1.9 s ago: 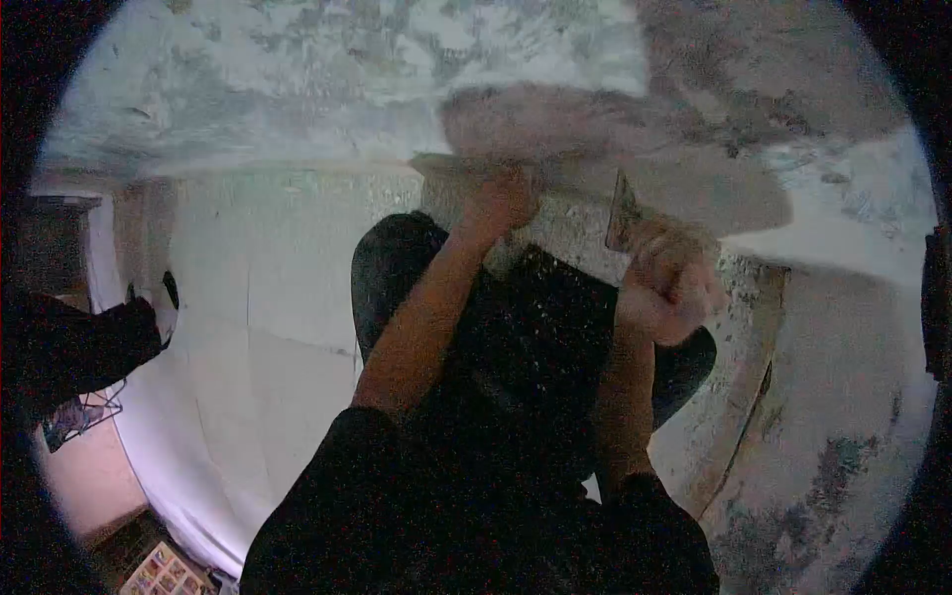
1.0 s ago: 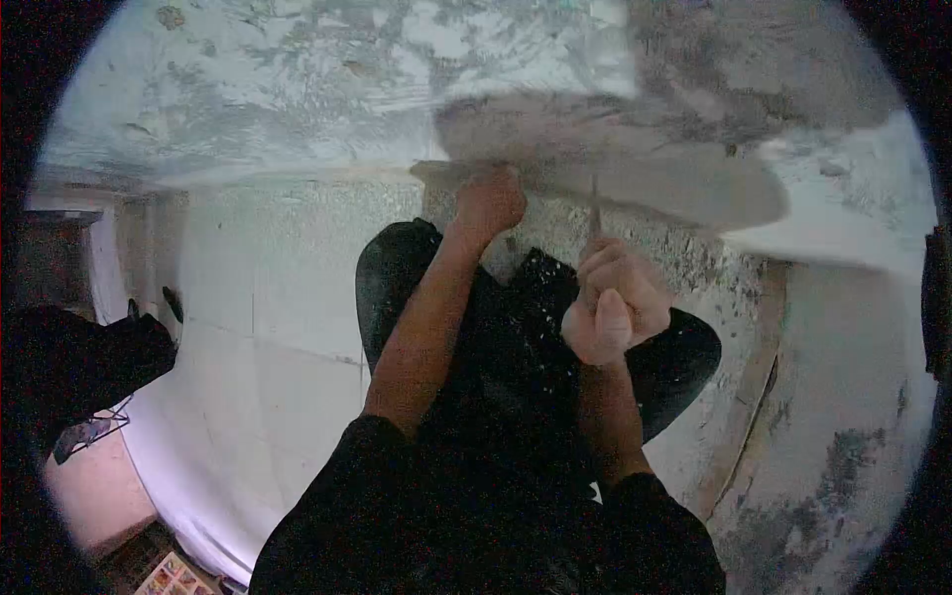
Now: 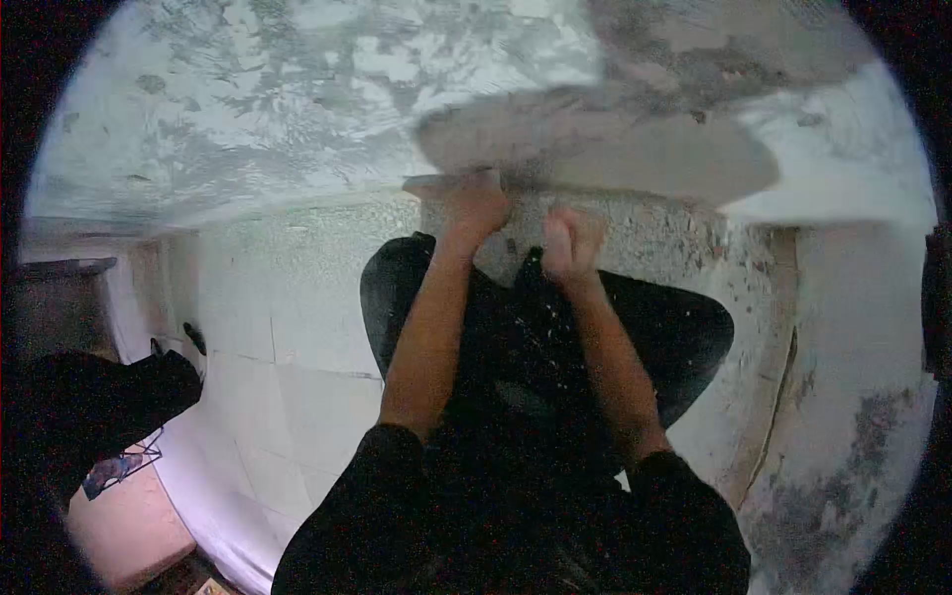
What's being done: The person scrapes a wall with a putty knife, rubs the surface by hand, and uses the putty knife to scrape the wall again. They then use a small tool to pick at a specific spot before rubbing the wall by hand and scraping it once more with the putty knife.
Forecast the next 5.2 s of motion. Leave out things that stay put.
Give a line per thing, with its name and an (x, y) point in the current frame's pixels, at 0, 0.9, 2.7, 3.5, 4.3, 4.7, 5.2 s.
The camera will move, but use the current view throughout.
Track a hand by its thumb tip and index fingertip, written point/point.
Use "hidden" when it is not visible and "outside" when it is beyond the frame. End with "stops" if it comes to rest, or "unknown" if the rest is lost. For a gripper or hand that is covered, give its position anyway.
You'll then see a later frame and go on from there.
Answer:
putty knife with wooden handle: (556, 213) (557, 203) (610, 197) (589, 179) (601, 176) (619, 206) (616, 197)
right hand: (541, 222)/(548, 222) (519, 241)/(525, 245) (583, 234)/(581, 224) (601, 205)/(595, 225) (609, 228)/(604, 241) (644, 228)/(628, 247) (659, 235)/(634, 250)

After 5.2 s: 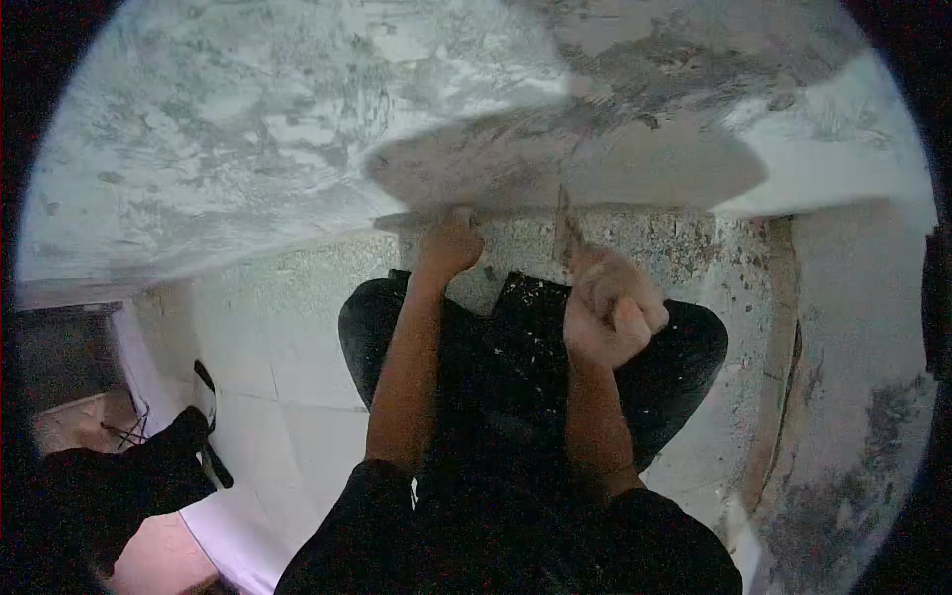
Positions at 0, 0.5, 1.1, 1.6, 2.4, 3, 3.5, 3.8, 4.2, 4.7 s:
putty knife with wooden handle: (570, 238) (566, 242) (572, 219) (627, 248) (649, 243) (581, 212) (581, 245) (577, 226) (588, 241) (541, 253)
right hand: (615, 276)/(596, 290) (581, 260)/(579, 274) (592, 266)/(588, 267) (637, 283)/(623, 261) (674, 286)/(656, 276) (620, 248)/(611, 266) (564, 315)/(575, 314) (608, 236)/(607, 247) (604, 243)/(607, 227) (606, 267)/(592, 275)

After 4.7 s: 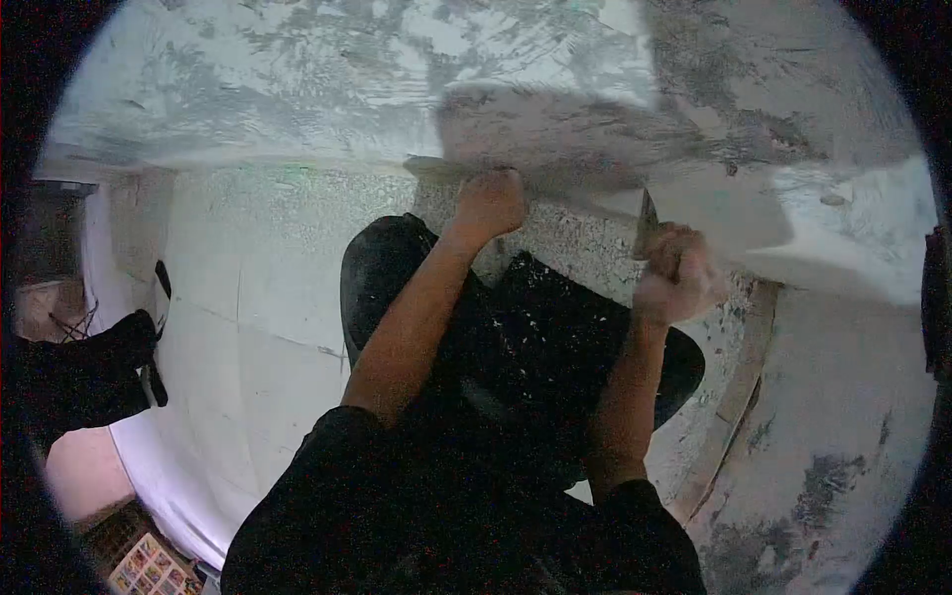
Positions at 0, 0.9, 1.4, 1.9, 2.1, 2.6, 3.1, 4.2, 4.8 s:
putty knife with wooden handle: (649, 234) (639, 226) (603, 309) (676, 219) (651, 201) (643, 207) (669, 248) (583, 208) (577, 202)
left hand: (516, 197)/(508, 184) (530, 193)/(515, 175) (493, 183)/(470, 179) (487, 175)/(469, 167) (490, 166)/(474, 159) (511, 175)/(495, 165) (618, 240)/(611, 261) (586, 212)/(580, 202) (585, 217)/(575, 201)
right hand: (708, 264)/(683, 267) (611, 264)/(619, 269) (571, 341)/(576, 327) (654, 253)/(673, 249) (688, 226)/(701, 240) (653, 233)/(658, 234) (698, 295)/(688, 272) (565, 229)/(574, 211) (555, 231)/(572, 210)

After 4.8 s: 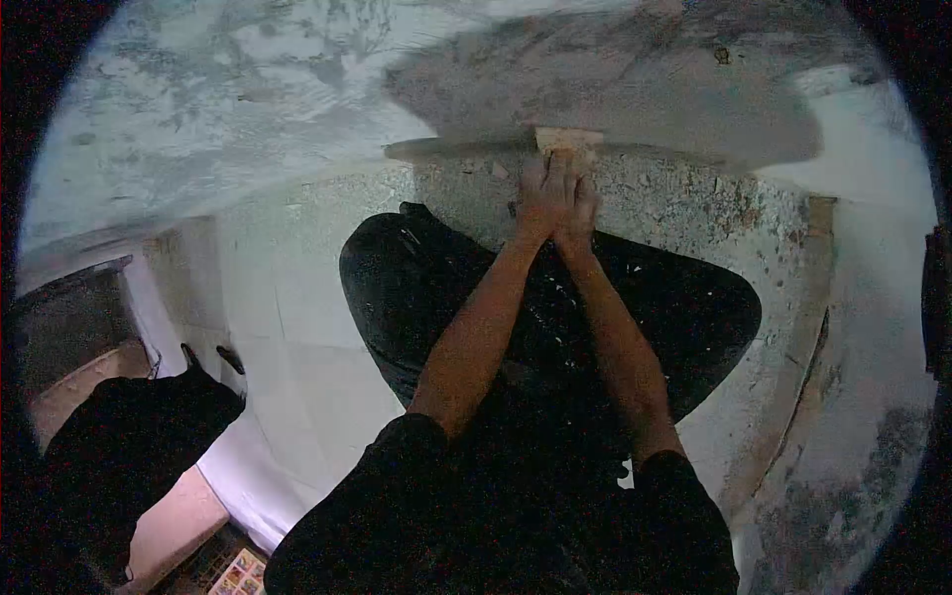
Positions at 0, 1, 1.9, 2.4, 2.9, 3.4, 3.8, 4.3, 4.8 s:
putty knife with wooden handle: (567, 155) (569, 153) (574, 146) (612, 111) (584, 156) (587, 154) (584, 153) (593, 152) (589, 186)
left hand: (575, 170)/(563, 155) (562, 180)/(545, 167) (576, 145)/(566, 145) (615, 118)/(598, 122) (584, 174)/(573, 164) (592, 178)/(583, 159) (587, 174)/(573, 155) (589, 155)/(598, 160) (568, 134)/(591, 160)
right hand: (553, 191)/(567, 164) (557, 186)/(569, 161) (572, 164)/(572, 151) (602, 134)/(594, 119) (581, 190)/(589, 165) (590, 168)/(587, 166) (586, 163)/(589, 158) (602, 164)/(602, 157) (605, 133)/(600, 131)

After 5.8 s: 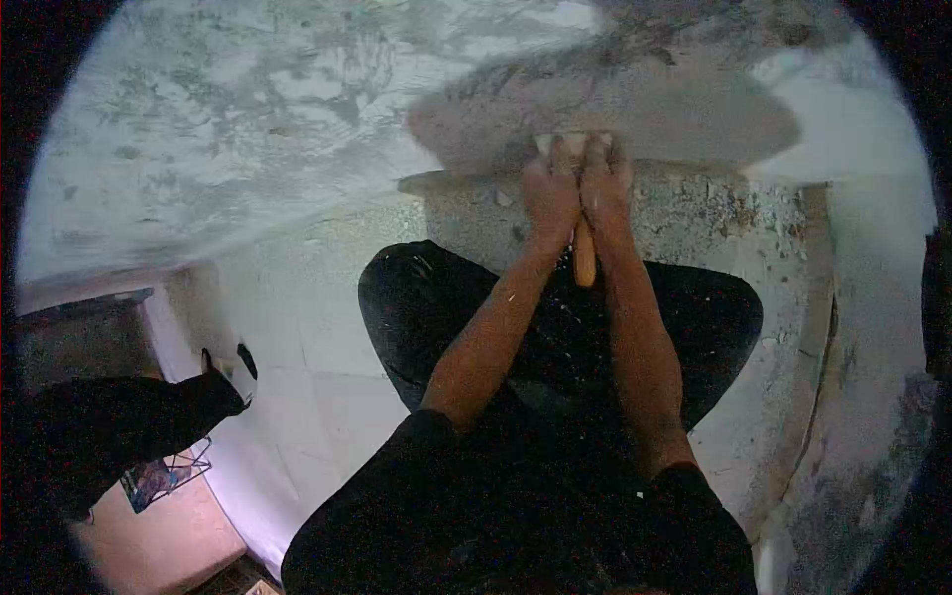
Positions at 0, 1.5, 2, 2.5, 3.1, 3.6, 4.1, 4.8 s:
putty knife with wooden handle: (579, 190) (561, 179) (562, 174) (562, 163) (594, 232) (652, 149) (622, 151) (648, 134)
left hand: (562, 141)/(569, 162) (560, 171)/(545, 162) (563, 162)/(551, 167) (539, 150)/(562, 157) (540, 191)/(565, 180) (550, 214)/(545, 203) (521, 192)/(517, 167) (489, 212)/(514, 167)
right hand: (598, 136)/(585, 147) (570, 166)/(567, 164) (555, 180)/(570, 154) (558, 178)/(564, 154) (610, 284)/(606, 272) (726, 148)/(712, 181) (624, 175)/(628, 149) (677, 228)/(660, 227)

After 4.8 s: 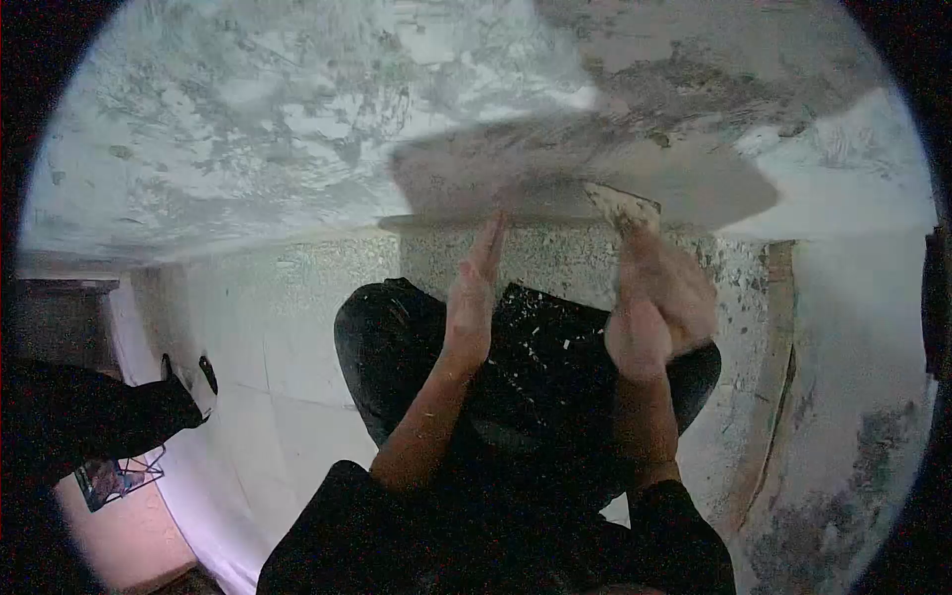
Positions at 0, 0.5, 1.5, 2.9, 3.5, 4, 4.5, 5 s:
putty knife with wooden handle: (632, 219) (606, 224) (617, 217) (595, 239) (627, 263) (603, 252) (624, 246) (555, 232)
left hand: (467, 272)/(494, 223) (446, 244)/(480, 206) (449, 255)/(485, 216) (416, 275)/(455, 232) (419, 260)/(450, 219) (414, 270)/(442, 220) (418, 276)/(447, 229) (394, 269)/(425, 222)
right hand: (649, 314)/(632, 304) (619, 245)/(607, 257) (608, 258)/(609, 248) (677, 259)/(660, 278) (689, 294)/(671, 311) (640, 256)/(631, 277) (681, 282)/(656, 297) (577, 251)/(586, 267)

